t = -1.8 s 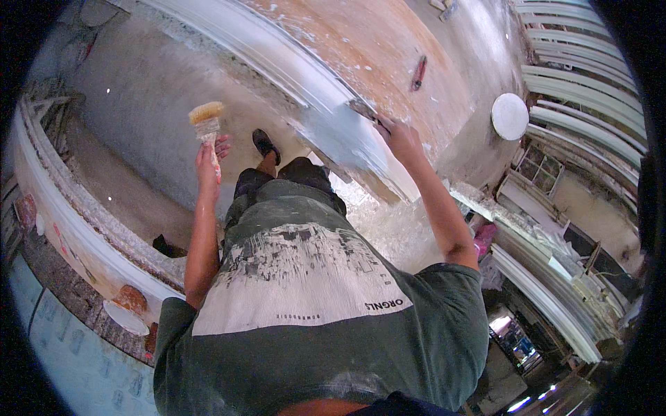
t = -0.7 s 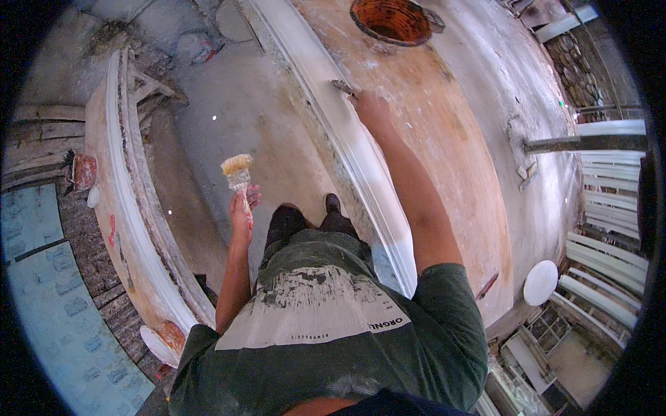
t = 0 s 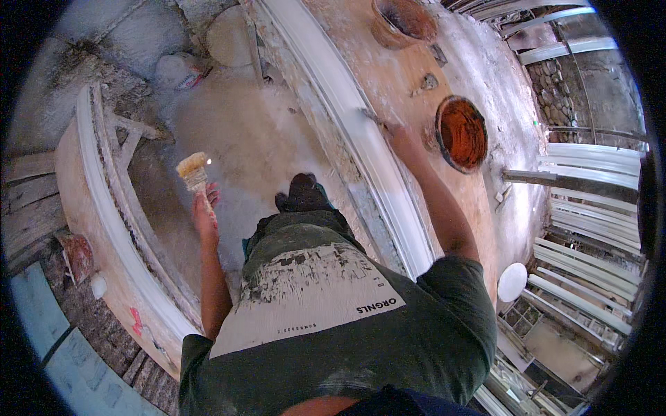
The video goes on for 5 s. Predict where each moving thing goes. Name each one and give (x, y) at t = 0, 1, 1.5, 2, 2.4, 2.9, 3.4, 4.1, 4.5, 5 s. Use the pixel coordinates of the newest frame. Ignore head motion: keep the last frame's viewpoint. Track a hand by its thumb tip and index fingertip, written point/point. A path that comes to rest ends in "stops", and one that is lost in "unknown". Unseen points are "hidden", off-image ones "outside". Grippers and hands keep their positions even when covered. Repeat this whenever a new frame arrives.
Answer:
paintbrush with red handle: (198, 182) (205, 32) outside outside outside outside (357, 61) (308, 117) (310, 91) (313, 125)
putty knife with black handle: (377, 119) outside outside outside outside outside outside (310, 14) (329, 39) (320, 24)
left hand: (200, 193)/(208, 184) (202, 37)/(210, 40) outside outside outside outside outside (298, 8)/(307, 11) (316, 32)/(328, 33) (308, 17)/(320, 18)
right hand: (381, 129)/(383, 124) (297, 4)/(301, 6) outside outside outside outside (359, 55)/(363, 59) (312, 115)/(318, 120) (308, 91)/(316, 94) (309, 126)/(315, 130)

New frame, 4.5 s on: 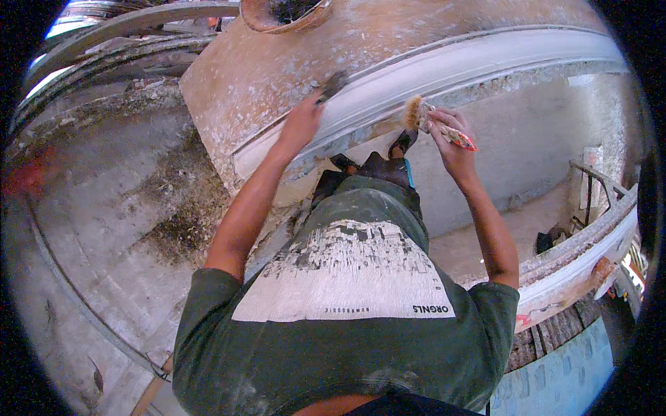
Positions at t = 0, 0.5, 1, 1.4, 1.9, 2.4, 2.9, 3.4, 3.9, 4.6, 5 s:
paintbrush with red handle: (432, 122) (465, 122) (441, 105) (267, 134) (494, 35) (569, 119) (567, 113) (550, 99) (545, 96) (576, 110) (602, 138)
putty knife with black handle: (329, 90) (303, 103) (417, 43) (246, 104) (302, 116) (478, 40) (442, 49) (366, 73) (469, 37) (512, 24) (489, 25)
left hand: (322, 107)/(318, 91) (296, 120)/(292, 105) (405, 55)/(402, 42) (243, 124)/(242, 115) (292, 132)/(295, 118) (470, 48)/(472, 40) (436, 59)/(436, 48) (359, 87)/(352, 82) (464, 48)/(456, 40) (508, 32)/(498, 24) (492, 36)/(478, 27)
right hand: (433, 125)/(434, 115) (468, 128)/(469, 120) (443, 116)/(443, 106) (268, 144)/(263, 137) (491, 32)/(502, 41) (573, 125)/(574, 121) (570, 117)/(570, 114) (553, 101)/(553, 99) (548, 98)/(549, 94) (578, 113)/(579, 110) (604, 141)/(604, 138)

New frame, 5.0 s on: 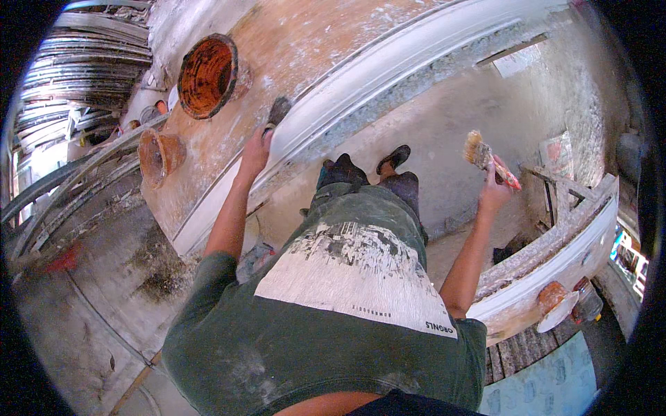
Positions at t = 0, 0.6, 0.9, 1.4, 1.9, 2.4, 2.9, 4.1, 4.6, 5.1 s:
paintbrush with red handle: (487, 159) (499, 177) (514, 165) (539, 117) (550, 101) (591, 100) (587, 121) (601, 61) (591, 37) (571, 27)
putty knife with black handle: (275, 115) (311, 80) (390, 25) (389, 37) (421, 18) outside outside outside outside (481, 0)
left hand: (271, 132)/(266, 124) (306, 97)/(304, 95) (386, 36)/(378, 36) (385, 49)/(378, 47) (419, 30)/(408, 26) outside outside outside outside (481, 7)/outside
right hand: (491, 162)/(494, 157) (503, 182)/(507, 178) (519, 170)/(521, 167) (543, 122)/(545, 120) (552, 105)/(554, 102) (594, 103)/(593, 102) (590, 125)/(590, 124) (602, 63)/(602, 62) unknown

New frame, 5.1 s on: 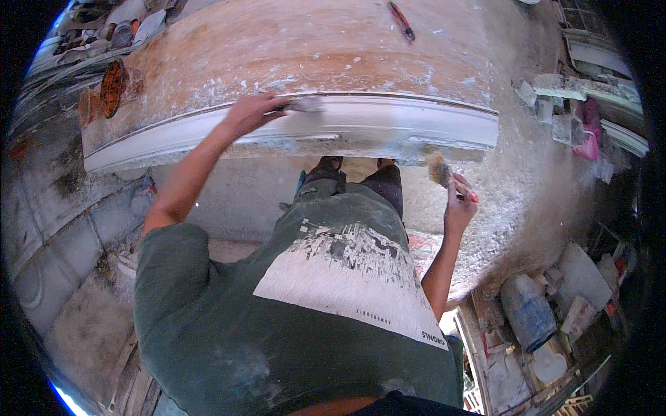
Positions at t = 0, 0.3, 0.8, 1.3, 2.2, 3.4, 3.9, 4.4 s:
paintbrush with red handle: (448, 177) (439, 181) (460, 188) (505, 173) (478, 92) (448, 50) (182, 117) (121, 163)
putty knife with black handle: (299, 105) (308, 104) (347, 101) (477, 114) (277, 186) (260, 223) (200, 243) (163, 256)
left hand: (283, 114)/(289, 102) (291, 112)/(298, 102) (333, 109)/(337, 99) (464, 117)/(462, 110) (284, 192)/(277, 185) (269, 229)/(263, 228) (206, 246)/(206, 247) (167, 257)/(166, 258)
right hand: (452, 182)/(454, 177) (441, 185)/(445, 179) (462, 192)/(467, 187) (507, 176)/(510, 172) (475, 90)/(474, 88) (447, 49)/(446, 46) (186, 113)/(184, 110) (123, 162)/(122, 160)

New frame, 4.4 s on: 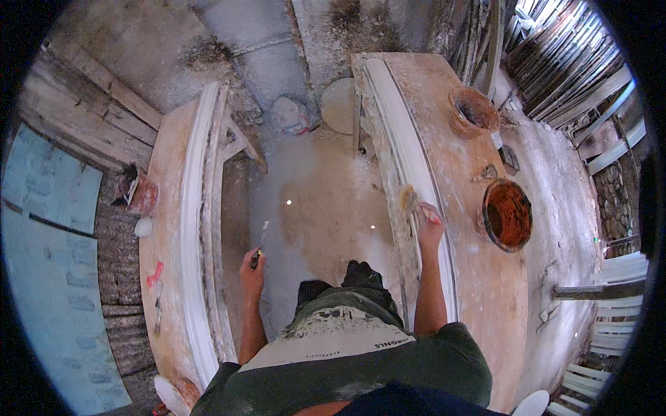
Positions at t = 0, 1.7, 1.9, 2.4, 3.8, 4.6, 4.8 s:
paintbrush with red handle: (417, 206) (400, 69) (416, 87) (414, 82) stops
putty knife with black handle: (260, 245) (348, 52) (363, 52) (376, 81) (371, 77) (378, 63) (371, 59)
left hand: (263, 257)/(257, 250) (348, 52)/(349, 54) (363, 52)/(366, 55) (346, 59)/(349, 61) (323, 57)/(326, 60) stops
right hand: (417, 209)/(419, 205) (400, 68)/(403, 70) (416, 80)/(419, 90) (373, 81)/(377, 82) (368, 82)/(373, 80) (380, 66)/(382, 67) (376, 64)/(377, 64)

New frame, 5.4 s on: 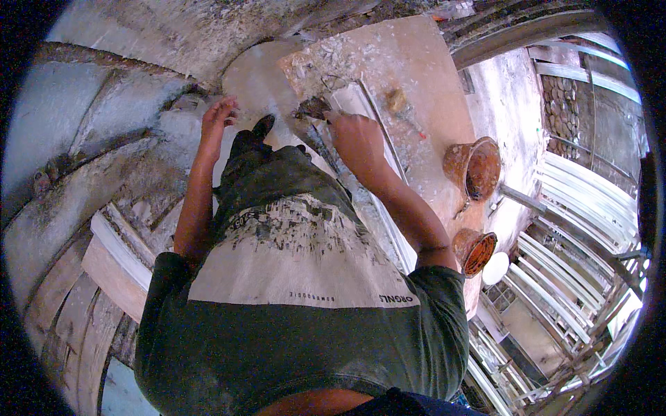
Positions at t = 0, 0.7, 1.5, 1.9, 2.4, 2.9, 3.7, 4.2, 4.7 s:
putty knife with black handle: (316, 109) (329, 104) (341, 88) (344, 89) (346, 86) (380, 119) (377, 75) (366, 71) (360, 77)
left hand: (230, 105)/(235, 102) (237, 105)/(242, 100) (233, 111)/(237, 107) (237, 104)/(242, 99) (227, 108)/(233, 105) (238, 98)/(243, 94) (344, 97)/(338, 95) (342, 112)/(336, 106) (319, 81)/(315, 71)
right hand: (340, 127)/(336, 120) (340, 125)/(340, 121) (355, 111)/(354, 101) (363, 92)/(362, 93) (366, 83)/(368, 84) (386, 133)/(390, 126) (382, 88)/(384, 84) (377, 64)/(383, 63) (376, 79)/(381, 77)

